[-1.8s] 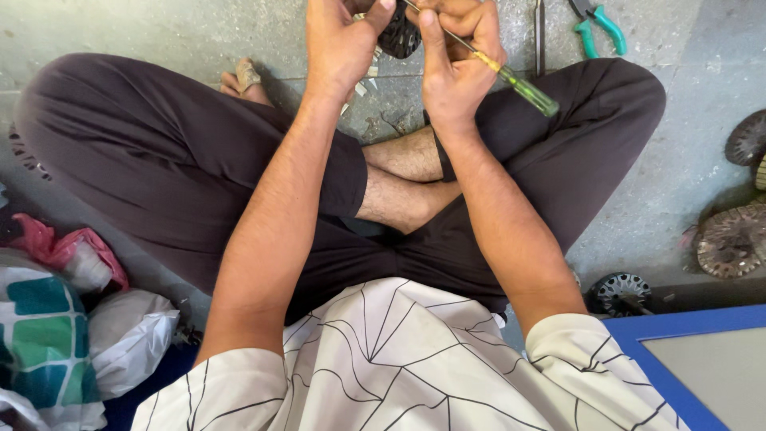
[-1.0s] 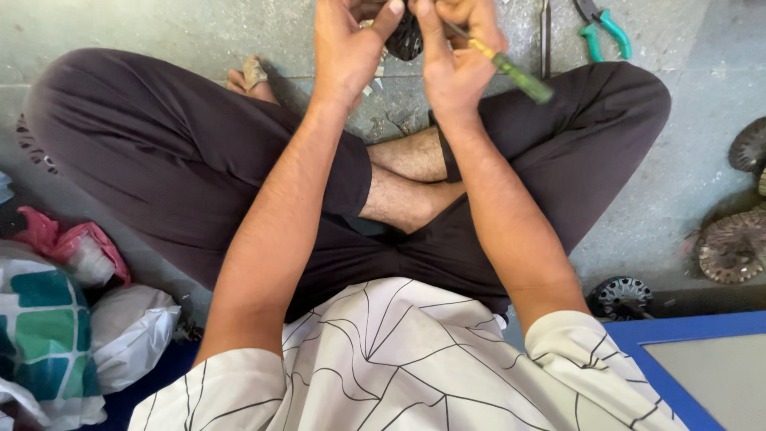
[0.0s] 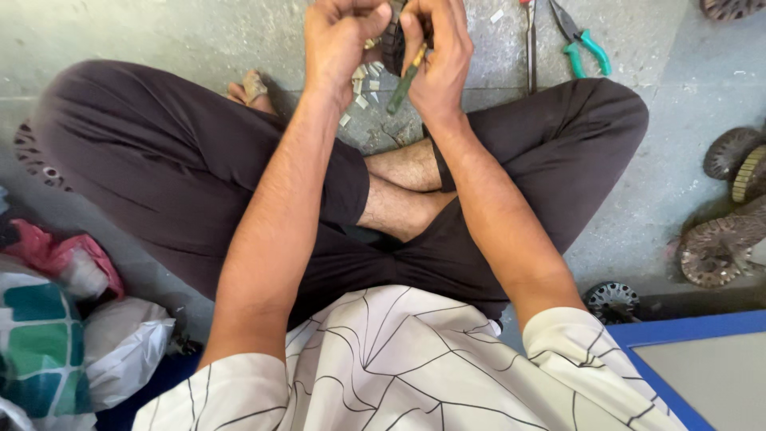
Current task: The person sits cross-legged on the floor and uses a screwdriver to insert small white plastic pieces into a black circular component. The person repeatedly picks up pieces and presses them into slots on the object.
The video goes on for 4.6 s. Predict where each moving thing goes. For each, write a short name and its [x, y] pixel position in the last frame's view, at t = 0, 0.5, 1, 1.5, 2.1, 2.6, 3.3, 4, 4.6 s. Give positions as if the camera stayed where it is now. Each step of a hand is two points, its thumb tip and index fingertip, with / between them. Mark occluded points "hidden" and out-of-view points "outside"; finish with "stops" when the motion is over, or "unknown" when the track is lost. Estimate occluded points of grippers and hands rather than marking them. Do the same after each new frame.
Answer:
green-handled screwdriver: [418, 57] [412, 54] [455, 31] [505, 5] [509, 13] [507, 18] [490, 27] [485, 37] [466, 30]
left hand: [385, 8]/[386, 3] [382, 6]/[383, 7] outside/[372, 10] outside [378, 0]/outside stops
right hand: [406, 7]/[416, 8] [403, 12]/[421, 3] [405, 0]/[421, 8] outside [446, 10]/outside [450, 9]/[456, 0] [431, 13]/[437, 9] [425, 14]/[436, 19] [409, 12]/[424, 12]

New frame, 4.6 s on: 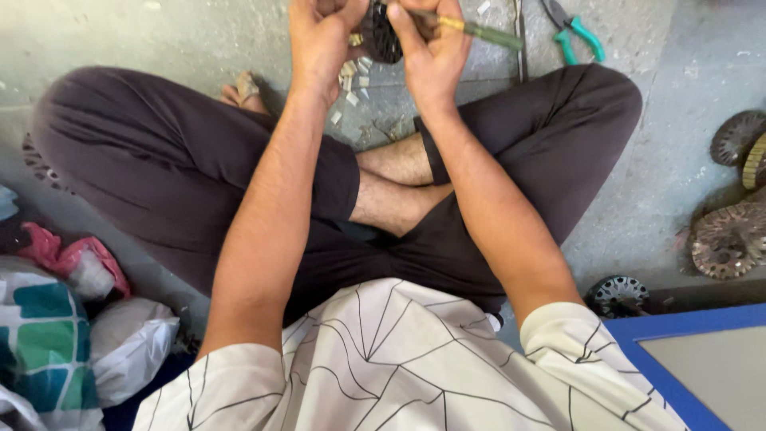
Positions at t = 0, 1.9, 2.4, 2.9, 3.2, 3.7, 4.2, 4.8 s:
black slotted circular stator: [382, 29] hidden hidden hidden [385, 10] [386, 9] [383, 9] [383, 15]
green-handled screwdriver: [451, 23] [459, 21] [484, 32] [448, 36] [443, 41] [444, 43] [442, 15] [464, 25]
right hand: [393, 8]/[408, 7] [407, 12]/[421, 25] [415, 16]/[431, 26] [403, 13]/[416, 22] [400, 9]/[411, 3] [401, 11]/[412, 5] [393, 1]/[405, 4] [405, 5]/[423, 4]

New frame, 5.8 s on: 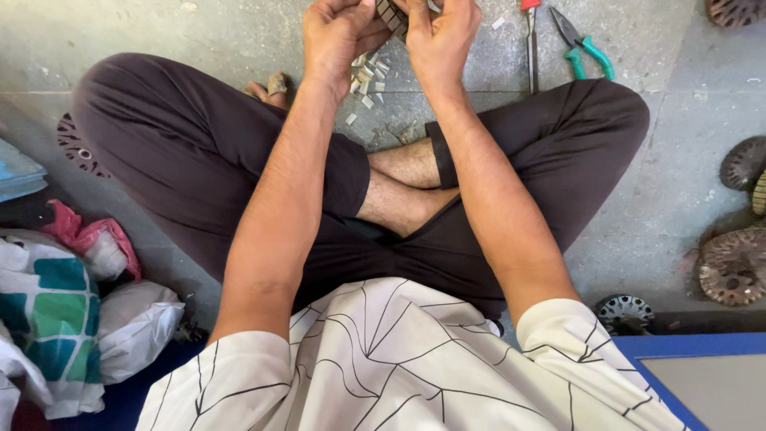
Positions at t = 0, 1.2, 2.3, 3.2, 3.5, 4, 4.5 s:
black slotted circular stator: [394, 16] [421, 36] [411, 40] [414, 36] [415, 38] [416, 41] [415, 46]
green-handled screwdriver: hidden [516, 13] [395, 19] outside [468, 24] hidden hidden
left hand: outside [395, 24]/[390, 5] [396, 26]/[395, 9] [367, 11]/[375, 16] [383, 17]/[379, 0] [403, 46]/[400, 21] [393, 24]/[401, 19]
right hand: outside [464, 5]/outside [410, 22]/[418, 15] outside/[437, 1] outside [445, 6]/[447, 7] [448, 16]/[453, 7]

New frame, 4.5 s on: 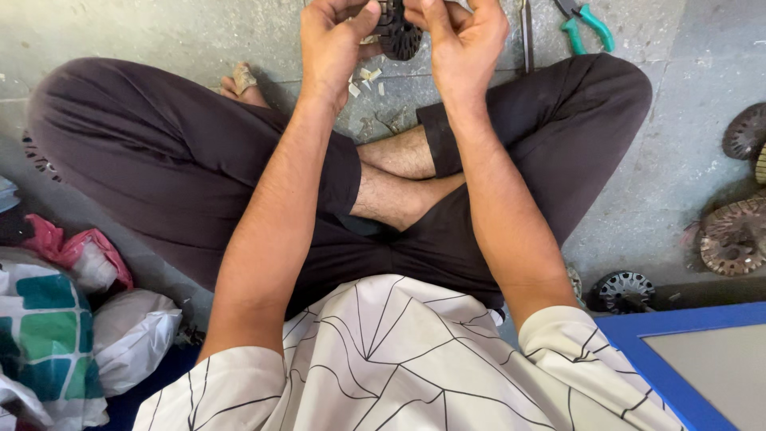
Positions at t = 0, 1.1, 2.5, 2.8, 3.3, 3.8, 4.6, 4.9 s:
black slotted circular stator: [399, 26] [400, 26] [395, 36] [396, 35] [394, 32] [395, 43] stops
green-handled screwdriver: hidden [482, 11] hidden hidden [525, 13] hidden hidden hidden
left hand: [373, 2]/outside outside [376, 2]/[379, 12] [377, 4]/[377, 8] outside/[369, 9] [364, 3]/[368, 5] [376, 14]/outside [378, 10]/[374, 7]
right hand: outside outside/[430, 4] outside outside outside/[434, 6] outside [418, 8]/[428, 13] [411, 23]/[419, 19]

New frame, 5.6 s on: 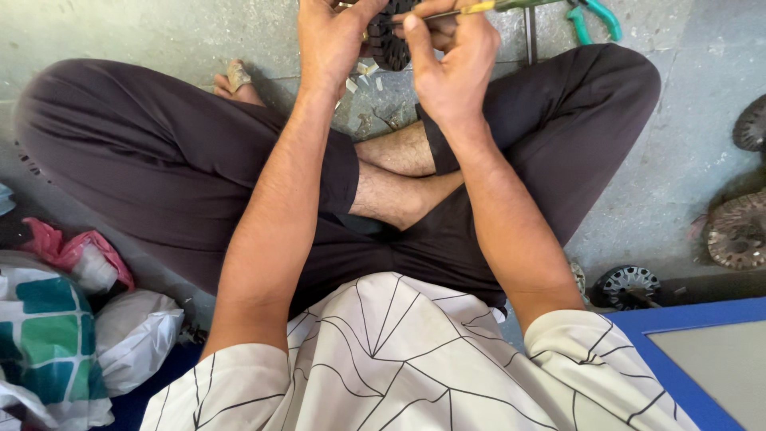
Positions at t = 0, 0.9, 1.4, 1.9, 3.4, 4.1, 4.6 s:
black slotted circular stator: [390, 32] [393, 18] [397, 11] [394, 23] stops
green-handled screwdriver: [478, 7] [489, 21] [400, 84] [487, 41] [494, 2] stops
left hand: outside outside outside outside [382, 7]/outside stops
right hand: [412, 14]/[423, 13] [428, 12]/[439, 13] [389, 48]/[386, 49] [440, 19]/[445, 21] outside outside outside

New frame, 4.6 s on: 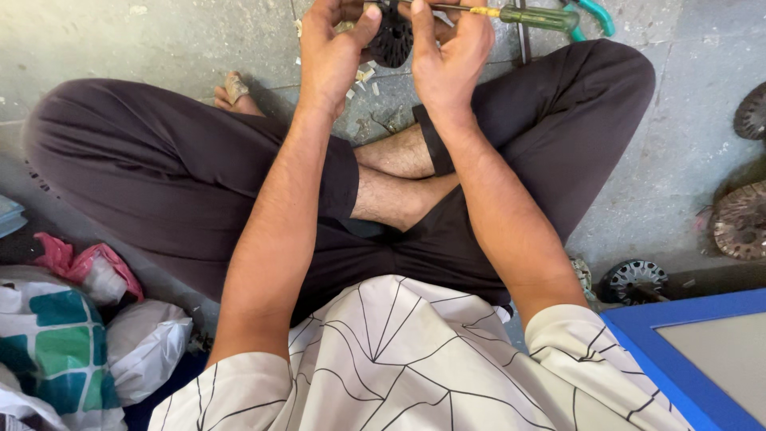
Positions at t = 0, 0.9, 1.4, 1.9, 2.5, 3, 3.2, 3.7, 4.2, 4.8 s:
black slotted circular stator: [390, 30] [390, 29] [388, 31] [390, 29] [391, 20] [387, 14] stops
green-handled screwdriver: [483, 11] [482, 15] [512, 4] outside outside [409, 6] [390, 56] [396, 60] [401, 62] [424, 57]
left hand: [373, 9]/[371, 6] [370, 12]/outside [367, 16]/outside [381, 11]/[375, 1] [379, 14]/outside [377, 25]/outside [374, 33]/outside [353, 10]/outside [356, 1]/outside [335, 15]/outside
right hand: [417, 0]/outside [419, 2]/[428, 2] outside outside outside outside [388, 4]/outside [384, 23]/[384, 6] [382, 31]/[380, 7] [400, 21]/outside

